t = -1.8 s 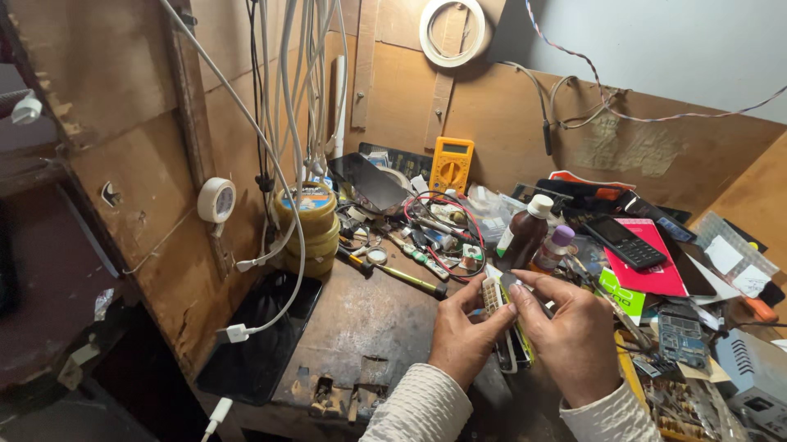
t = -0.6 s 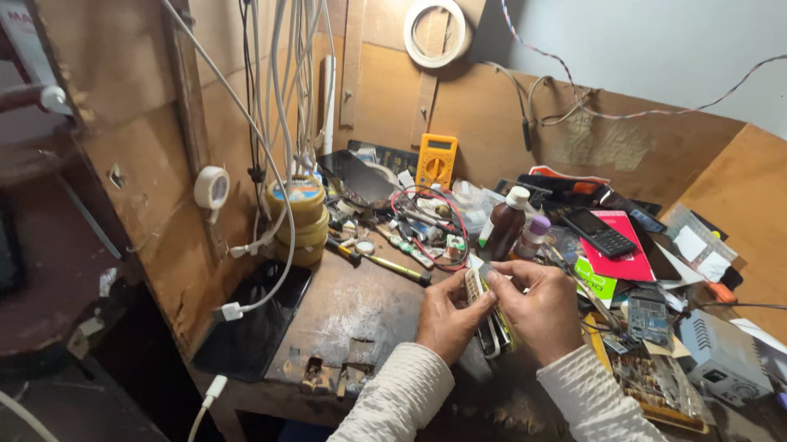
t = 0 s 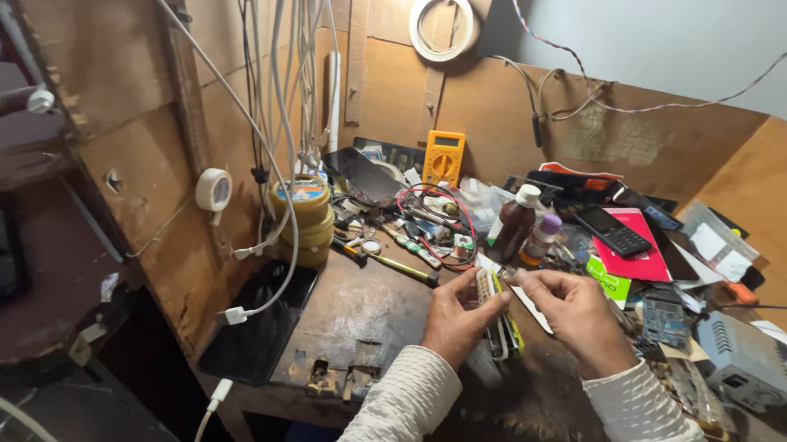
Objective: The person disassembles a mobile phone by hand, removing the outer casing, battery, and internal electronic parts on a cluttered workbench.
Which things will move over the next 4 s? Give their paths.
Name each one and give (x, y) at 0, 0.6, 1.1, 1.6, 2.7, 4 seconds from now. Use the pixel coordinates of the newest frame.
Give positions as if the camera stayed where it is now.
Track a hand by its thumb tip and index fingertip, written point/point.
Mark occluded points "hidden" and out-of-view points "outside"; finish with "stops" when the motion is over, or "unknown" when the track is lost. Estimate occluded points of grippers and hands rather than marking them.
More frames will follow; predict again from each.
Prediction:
white and blue pry tool: (510, 279) (502, 273) (501, 273) (500, 275) (506, 292) (505, 297)
left hand: (507, 296)/(500, 275) (503, 297)/(488, 265) (502, 297)/(488, 263) (501, 297)/(494, 269) (502, 298)/(491, 274) (499, 300)/(496, 279)
right hand: (525, 273)/(513, 281) (503, 275)/(501, 272) (499, 273)/(500, 273) (499, 274)/(505, 271) (494, 274)/(495, 278) (486, 276)/(487, 278)

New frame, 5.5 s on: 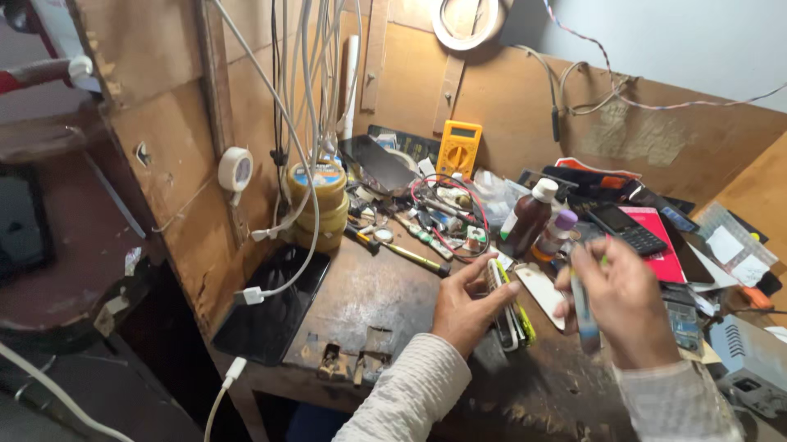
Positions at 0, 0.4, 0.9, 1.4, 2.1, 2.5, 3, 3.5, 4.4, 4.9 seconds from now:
white phone front cover with keypad: (503, 307) (501, 304) (492, 306) (464, 279) (413, 267) stops
yellow-green phone frame: (521, 314) (525, 309) (531, 289) (572, 295) (575, 298) (578, 312) (564, 337) (534, 318) (446, 252) (432, 246)
phone circuit board with screen: (514, 317) (516, 310) (527, 314) (564, 304) (571, 309) (567, 320) (556, 301) (453, 259) (427, 279) (422, 278)
white and blue pry tool: (583, 309) (567, 381) hidden hidden hidden hidden hidden hidden (481, 298) (465, 284)
left hand: (515, 288)/(502, 255) (514, 281)/(504, 249) (512, 283)/(502, 251) (496, 263)/(471, 230) (538, 313)/(562, 262) (545, 330)/(574, 289) (543, 316)/(552, 274) (458, 270)/(472, 273) (411, 276)/(436, 268) (405, 275)/(432, 268)
right hand: (575, 251)/(571, 261) (514, 320)/(514, 310) (548, 319)/(528, 299) (607, 309)/(572, 311) (610, 306)/(570, 312) (603, 307)/(570, 316) (592, 313)/(564, 312) (571, 321)/(547, 307) (460, 258)/(459, 253) (433, 264)/(451, 277)

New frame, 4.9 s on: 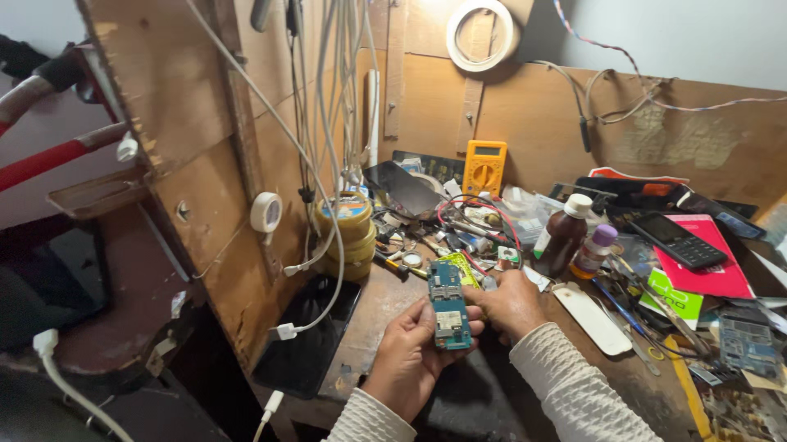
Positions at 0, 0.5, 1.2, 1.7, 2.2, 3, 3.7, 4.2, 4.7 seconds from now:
yellow-green phone frame: (460, 269) (453, 265) (461, 273) (466, 276) (465, 272) (461, 283) (458, 294) stops
phone circuit board with screen: (449, 306) (444, 303) (446, 303) (447, 304) (448, 304) (455, 302) (407, 292) (418, 297) (420, 297)
left hand: (432, 303)/(459, 294) (427, 300)/(456, 293) (428, 300)/(457, 294) (430, 302)/(459, 293) (431, 302)/(458, 294) (469, 312)/(477, 307) (409, 293)/(422, 296) (427, 298)/(433, 306) (426, 298)/(433, 302)
right hand: (461, 288)/(481, 300) (459, 293)/(487, 300) (463, 293)/(480, 302) (464, 291)/(478, 300) (467, 278)/(477, 302) (469, 283)/(475, 297) (464, 286)/(477, 310) (454, 289)/(478, 309) (452, 296)/(461, 300)

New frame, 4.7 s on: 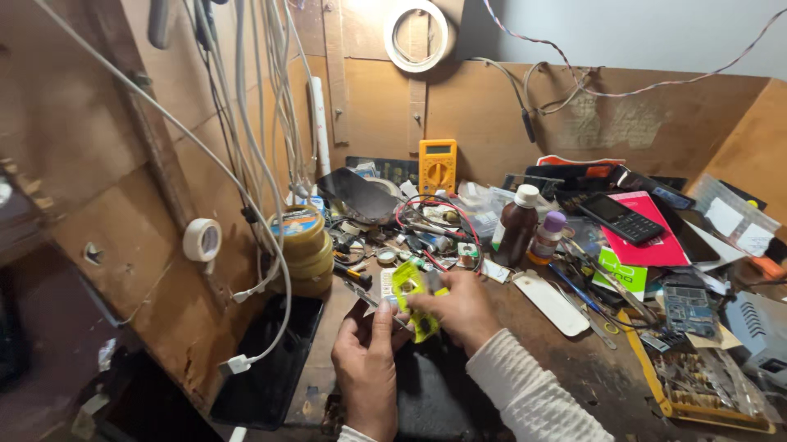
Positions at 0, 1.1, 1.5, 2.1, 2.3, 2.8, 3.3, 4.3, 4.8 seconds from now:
white phone front cover with keypad: (390, 286) (423, 265) (565, 311) hidden hidden hidden (591, 311) stops
yellow-green phone frame: (416, 301) (423, 287) (569, 277) (549, 287) (548, 289) (557, 277) (571, 283) stops
phone circuit board with screen: (376, 307) (394, 306) (394, 301) (396, 306) (399, 305) (502, 303) (489, 307) stops
left hand: (382, 307)/(391, 309) (398, 307)/(408, 305) (405, 307)/(410, 305) (408, 313)/(411, 309) (413, 312)/(412, 305) (508, 310)/(514, 304) (479, 311)/(495, 305) stops
right hand: (412, 300)/(422, 302) (425, 287)/(439, 297) (566, 278)/(578, 290) (532, 304)/(576, 290) (533, 304)/(572, 288) (542, 311)/(562, 286) (548, 299)/(557, 291) (519, 322)/(513, 323) (518, 322)/(511, 324)

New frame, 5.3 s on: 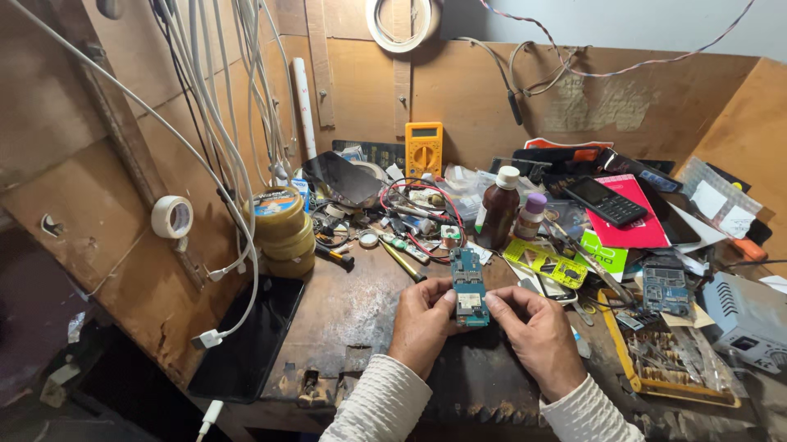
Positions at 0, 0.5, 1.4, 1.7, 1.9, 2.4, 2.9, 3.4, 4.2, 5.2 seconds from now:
phone circuit board with screen: (469, 289) (479, 297) (468, 293) (460, 289) (458, 286) (461, 291) (465, 292) (487, 292) (490, 289) (477, 301)
left hand: (453, 291)/(466, 286) (454, 279)/(468, 287) (457, 282)/(454, 263) (454, 284)/(447, 259) (449, 281)/(444, 259) (449, 288)/(439, 265) (454, 289)/(441, 264) (459, 282)/(475, 295) (467, 298)/(440, 254) (475, 307)/(465, 274)
right hand: (491, 300)/(485, 303) (504, 295)/(498, 295) (508, 289)/(501, 290) (490, 298)/(492, 295) (482, 304)/(487, 288) (481, 314)/(493, 283) (515, 291)/(516, 277) (526, 291)/(527, 277) (513, 298)/(515, 272) (497, 300)/(493, 291)

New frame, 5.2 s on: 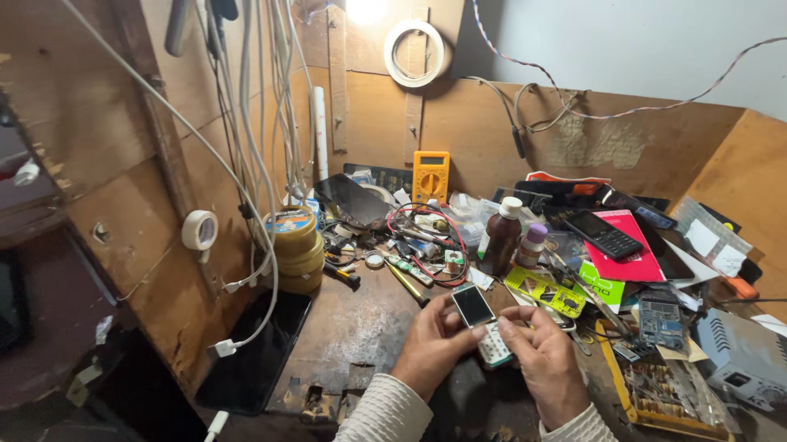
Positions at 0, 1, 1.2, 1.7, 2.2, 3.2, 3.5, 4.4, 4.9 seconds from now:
phone circuit board with screen: (482, 324) (469, 314) (468, 314) (472, 314) (477, 308) (462, 315) (460, 316) (454, 322) (455, 320)
metal tweezers: hidden hidden hidden hidden hidden hidden hidden (569, 323) (523, 368)
left hand: (480, 329)/(472, 297) (471, 332)/(460, 278) (470, 332)/(464, 278) (471, 334)/(468, 280) (492, 328)/(462, 274) (453, 293)/(461, 275) (452, 294)/(462, 277) (435, 295)/(455, 283) (437, 296)/(448, 270)
right hand: (501, 323)/(498, 315) (501, 297)/(494, 274) (489, 289)/(483, 272) (493, 276)/(492, 285) (494, 291)/(503, 278) (586, 335)/(597, 335) (569, 332)/(588, 332) (608, 307)/(611, 303) (527, 373)/(537, 364)

